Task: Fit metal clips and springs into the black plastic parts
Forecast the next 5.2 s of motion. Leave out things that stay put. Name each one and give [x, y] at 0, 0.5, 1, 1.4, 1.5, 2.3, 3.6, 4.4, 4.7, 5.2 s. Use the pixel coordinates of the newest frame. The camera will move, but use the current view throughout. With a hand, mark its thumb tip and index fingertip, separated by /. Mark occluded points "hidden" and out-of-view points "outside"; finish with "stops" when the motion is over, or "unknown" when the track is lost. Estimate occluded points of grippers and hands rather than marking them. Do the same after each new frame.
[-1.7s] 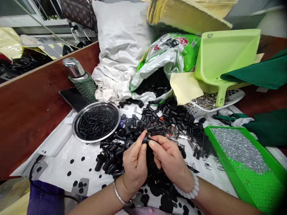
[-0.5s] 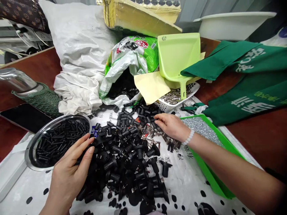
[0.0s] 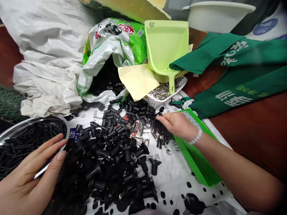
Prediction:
round black plastic cap: hidden hidden hidden hidden hidden hidden [104, 168] [82, 191] [88, 180] [91, 181]
thin metal clip: hidden hidden hidden hidden hidden hidden hidden hidden [129, 142] [93, 177]
right hand: [158, 117]/[166, 127] [148, 136]/[145, 138] [130, 118]/[125, 120] [106, 105]/[104, 100] [104, 103]/[103, 98] [90, 112]/[89, 107] [158, 133]/[159, 135] unknown

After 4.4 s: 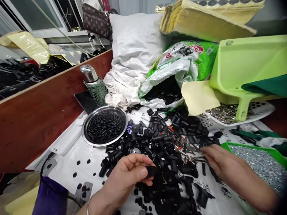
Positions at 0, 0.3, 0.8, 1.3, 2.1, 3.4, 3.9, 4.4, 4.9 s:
round black plastic cap: [150, 171] [150, 165] [152, 167] [154, 166] [158, 165] [157, 174] [184, 167] [213, 165] [196, 165]
thin metal clip: hidden [185, 152] [158, 165] hidden hidden [152, 170] [180, 164] [209, 161] [192, 160]
left hand: [149, 169]/[151, 163] [152, 173]/[149, 152] [156, 176]/[153, 154] [158, 180]/[161, 160] [158, 176]/[159, 157] [158, 187]/[160, 166] [149, 134]/[144, 129] [147, 120]/[142, 118] [162, 158]/[164, 150]

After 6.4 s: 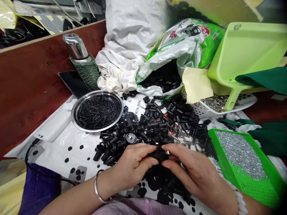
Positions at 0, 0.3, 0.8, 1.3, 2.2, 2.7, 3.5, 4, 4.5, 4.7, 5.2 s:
round black plastic cap: [163, 155] [163, 161] [161, 163] [162, 170] hidden hidden hidden hidden hidden hidden hidden
short black plastic tube: [155, 155] [156, 159] [155, 162] [155, 167] hidden hidden hidden hidden hidden hidden hidden
round black plastic cap: hidden hidden hidden hidden hidden hidden hidden hidden [154, 111] [159, 132] [159, 146]
thin metal clip: hidden hidden hidden hidden hidden hidden hidden [199, 134] [189, 125] [175, 133] [167, 150]
left hand: [156, 159]/[160, 157] [155, 163]/[159, 154] [154, 166]/[154, 170] [155, 167]/[156, 169] [134, 134]/[137, 124] [136, 100]/[134, 99] [134, 97]/[133, 93] [137, 96]/[136, 93] [153, 108]/[155, 105] [158, 131]/[163, 123] [160, 149]/[162, 137]
right hand: [170, 162]/[164, 150] [169, 163]/[156, 145] [169, 169]/[156, 155] [168, 177]/[157, 158] [194, 135]/[191, 137] [190, 136]/[188, 139] unknown

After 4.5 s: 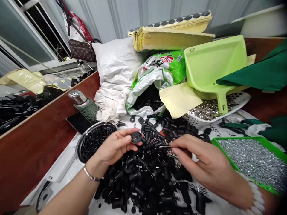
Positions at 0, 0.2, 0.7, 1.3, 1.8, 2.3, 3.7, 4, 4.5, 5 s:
round black plastic cap: [136, 137] [138, 159] [140, 175] [143, 181] [143, 184] [141, 185] [155, 187] [174, 171] [176, 164] [156, 194]
thin metal clip: [165, 147] [149, 159] [144, 178] [146, 179] [146, 181] hidden [153, 183] [171, 169] [173, 162] hidden
short black plastic tube: hidden hidden hidden hidden hidden hidden hidden hidden [133, 130] [148, 187]
left hand: [133, 136]/[139, 130] [134, 160]/[142, 149] [138, 178]/[144, 164] [142, 167]/[147, 183] [142, 168]/[150, 193] [143, 185]/[144, 201] [140, 169]/[143, 164] [134, 139]/[130, 137] [135, 134]/[133, 132] [148, 193]/[150, 181]
right hand: [178, 149]/[173, 150] [160, 160]/[155, 163] [154, 184]/[154, 192] [150, 177]/[148, 184] [148, 180]/[148, 188] [146, 191]/[143, 181] [167, 190]/[161, 186] [184, 181]/[178, 169] [187, 172]/[182, 162] [167, 197]/[159, 197]

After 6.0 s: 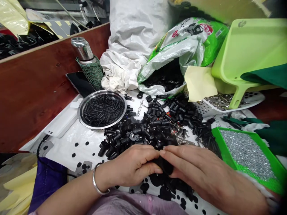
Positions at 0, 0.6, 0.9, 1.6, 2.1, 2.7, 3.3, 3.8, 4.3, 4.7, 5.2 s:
round black plastic cap: [167, 165] [167, 163] [167, 163] [152, 140] hidden hidden hidden hidden hidden hidden hidden
short black plastic tube: [159, 162] [160, 162] [160, 160] [148, 140] hidden hidden hidden hidden hidden hidden hidden
round black plastic cap: hidden hidden hidden hidden hidden hidden hidden [155, 87] [168, 134] [172, 160] [160, 142]
thin metal clip: hidden hidden hidden hidden hidden [193, 137] [194, 137] [206, 131] [180, 134] [179, 142] [179, 151]
left hand: [162, 168]/[160, 169] [162, 169]/[162, 162] [161, 165]/[159, 164] [147, 143]/[153, 135] [142, 127]/[144, 119] [146, 100]/[144, 98] [153, 83]/[151, 82] [156, 86]/[156, 85] [175, 133]/[169, 130] [179, 162]/[172, 151] [154, 137]/[161, 135]
right hand: [175, 170]/[160, 153] [172, 178]/[165, 154] [169, 173]/[161, 150] [192, 132]/[184, 122] [196, 143]/[194, 146] [199, 137]/[194, 138] [206, 140]/[198, 133] [215, 134]/[210, 128] [193, 136]/[188, 138] [185, 166]/[169, 150] [187, 148]/[179, 145]

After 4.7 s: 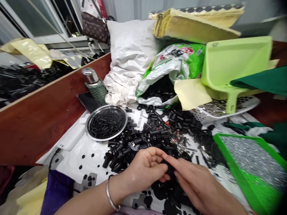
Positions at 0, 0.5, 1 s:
round black plastic cap: [168, 167] [156, 150] [154, 151]
thin metal clip: [172, 148] [172, 157] [159, 153]
left hand: [173, 168]/[168, 159] [150, 146]/[158, 143] [150, 148]/[157, 144]
right hand: [181, 173]/[164, 157] [179, 154]/[171, 151] [171, 159]/[163, 155]

